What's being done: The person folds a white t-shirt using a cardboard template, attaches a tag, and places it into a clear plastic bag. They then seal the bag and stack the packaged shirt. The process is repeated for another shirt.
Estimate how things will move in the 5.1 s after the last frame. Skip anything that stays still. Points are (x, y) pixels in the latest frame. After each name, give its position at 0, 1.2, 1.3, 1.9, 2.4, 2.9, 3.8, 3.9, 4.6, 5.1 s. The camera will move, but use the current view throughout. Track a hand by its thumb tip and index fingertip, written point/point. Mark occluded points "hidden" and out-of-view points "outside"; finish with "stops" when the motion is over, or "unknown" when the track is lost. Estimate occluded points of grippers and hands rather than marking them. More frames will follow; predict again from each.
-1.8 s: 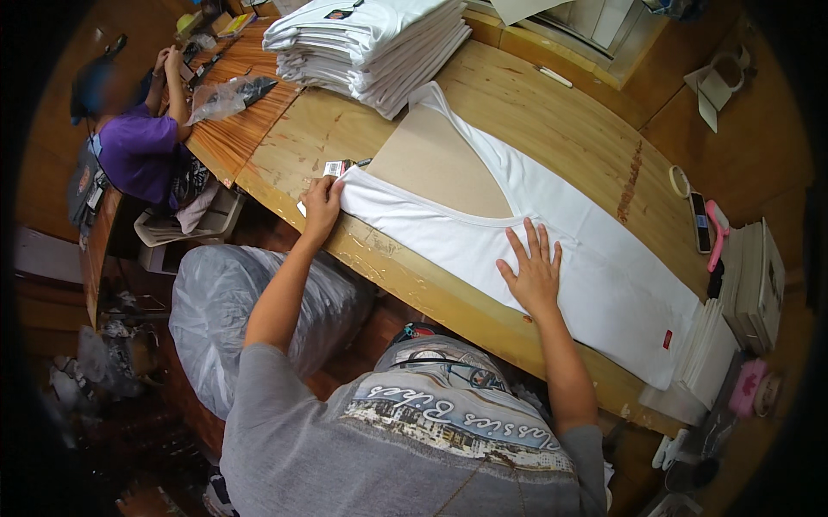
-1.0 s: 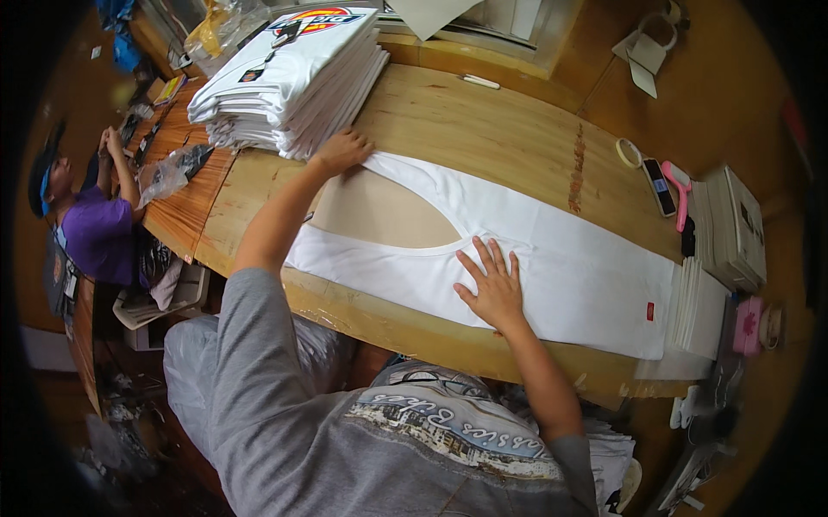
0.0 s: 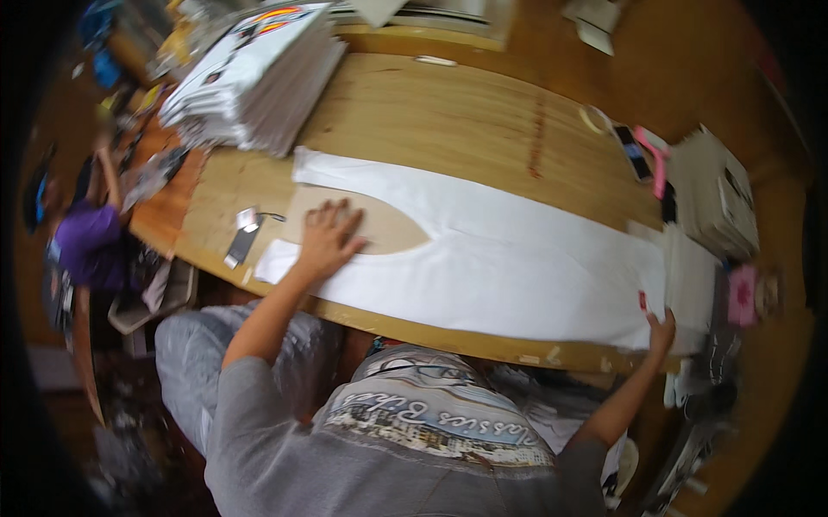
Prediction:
white t-shirt with cardboard insert: (472, 258) (470, 247) (470, 249) (486, 265) (511, 265) (521, 266) (504, 264) (503, 264) (512, 268) (498, 271)
left hand: (359, 237)/(358, 210) (310, 164)/(313, 155) (307, 163)/(313, 154) (344, 220)/(342, 188) (509, 309)/(528, 275) (621, 250)/(613, 265) (595, 334)/(614, 310) (595, 330)/(613, 306) (588, 307)/(603, 285) (595, 353)/(612, 335)
right hand: (651, 316)/(664, 306) (436, 273)/(435, 245) (436, 273)/(436, 245) (435, 271)/(446, 235) (640, 332)/(655, 337) (604, 333)/(609, 318) (622, 240)/(626, 225) (620, 236)/(624, 222) (590, 343)/(592, 343) (598, 260)/(598, 240)

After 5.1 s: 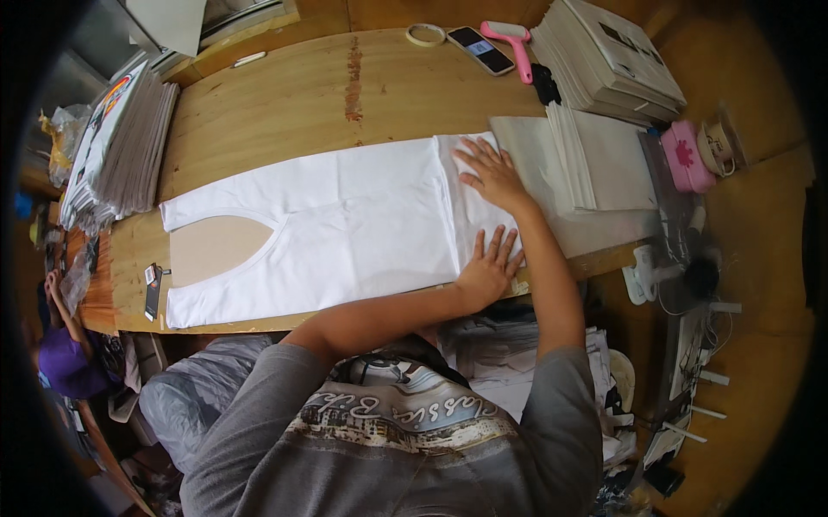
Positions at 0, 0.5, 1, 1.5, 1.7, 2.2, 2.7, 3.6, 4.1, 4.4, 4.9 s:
white t-shirt with cardboard insert: (356, 230) (327, 233) (278, 247) (288, 256) (282, 256) (274, 234) (247, 191) (241, 234) (246, 218) (255, 211) (236, 215)
left hand: (510, 276)/(522, 249) (524, 248)/(530, 221) (245, 299)/(244, 275) (226, 305)/(231, 308) (240, 307)/(235, 313) (204, 247)/(199, 251) (186, 182)/(183, 172) (212, 276)/(207, 262) (226, 284)/(215, 266) (235, 286)/(214, 266) (246, 241)/(223, 216)
right hand: (468, 175)/(460, 154) (518, 161)/(515, 144) (294, 65)/(296, 56) (225, 186)/(230, 178) (238, 191)/(240, 178) (252, 152)/(262, 131) (284, 108)/(282, 98) (300, 223)/(300, 206) (327, 219)/(329, 183) (350, 217)/(345, 188) (266, 222)/(250, 196)

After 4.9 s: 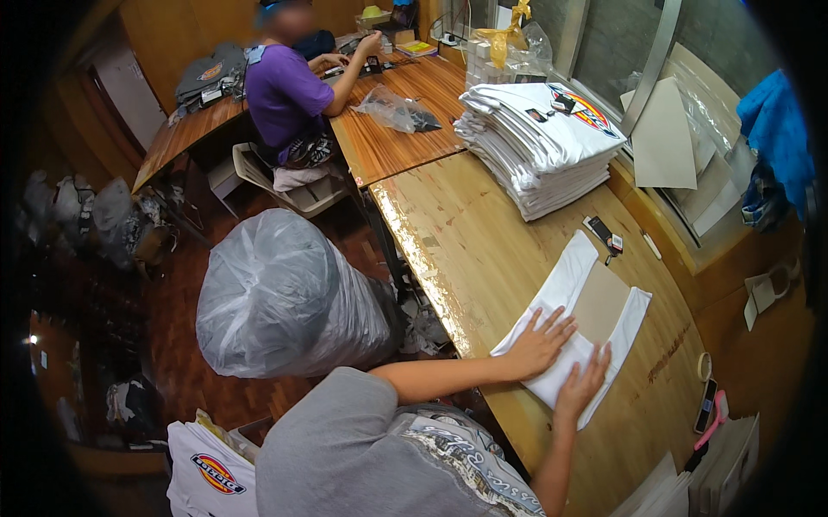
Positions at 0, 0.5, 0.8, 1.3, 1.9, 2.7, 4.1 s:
white t-shirt with cardboard insert: (572, 336) (573, 338) (577, 335) (576, 339) (574, 335) (575, 335) (554, 362)
left hand: (551, 350)/(567, 324) (554, 357)/(567, 331) (542, 344)/(550, 314) (542, 354)/(559, 332) (499, 371)/(520, 350) (495, 349)/(517, 342) (511, 321)/(520, 308)
right hand: (576, 367)/(594, 346) (569, 375)/(585, 360) (581, 387)/(601, 372) (576, 380)/(594, 364) (573, 403)/(587, 387) (568, 426)/(570, 405) (589, 407)/(600, 394)

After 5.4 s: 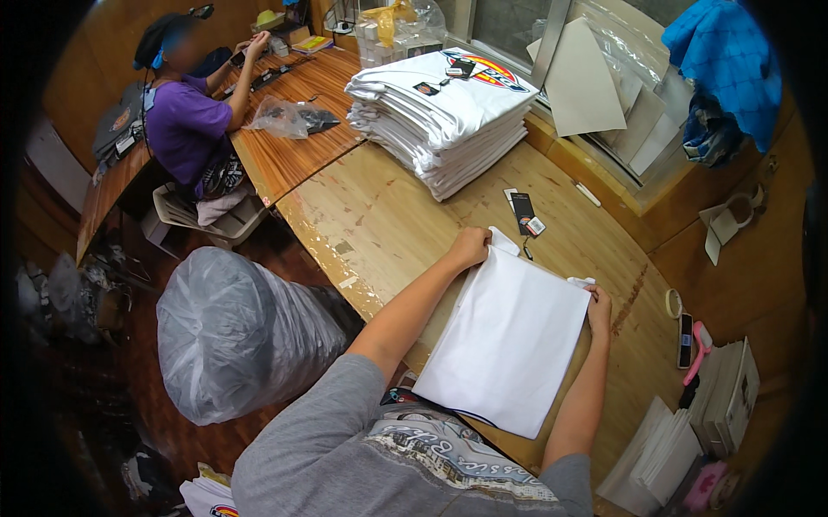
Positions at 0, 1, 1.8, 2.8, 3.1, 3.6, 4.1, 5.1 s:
white t-shirt with cardboard insert: (505, 339) (505, 338) (505, 341) (497, 338) (505, 337) (617, 238) (524, 343) (523, 347)
bunch of hang tags: (524, 213) (524, 213) (524, 213) (524, 213) (524, 213) (524, 213) (524, 213) (571, 337)
left hand: (481, 247)/(486, 245) (488, 245)/(495, 243) (484, 236)/(484, 238) (491, 250)/(477, 240) (496, 254)/(485, 237) (577, 176)/(577, 152) (425, 377)/(440, 374) (556, 341)/(563, 306)
right hand: (585, 293)/(583, 290) (589, 292)/(584, 288) (586, 290)/(582, 286) (568, 291)/(581, 286) (573, 293)/(584, 283) (704, 274)/(717, 260) (530, 448)/(526, 433) (567, 338)/(594, 323)

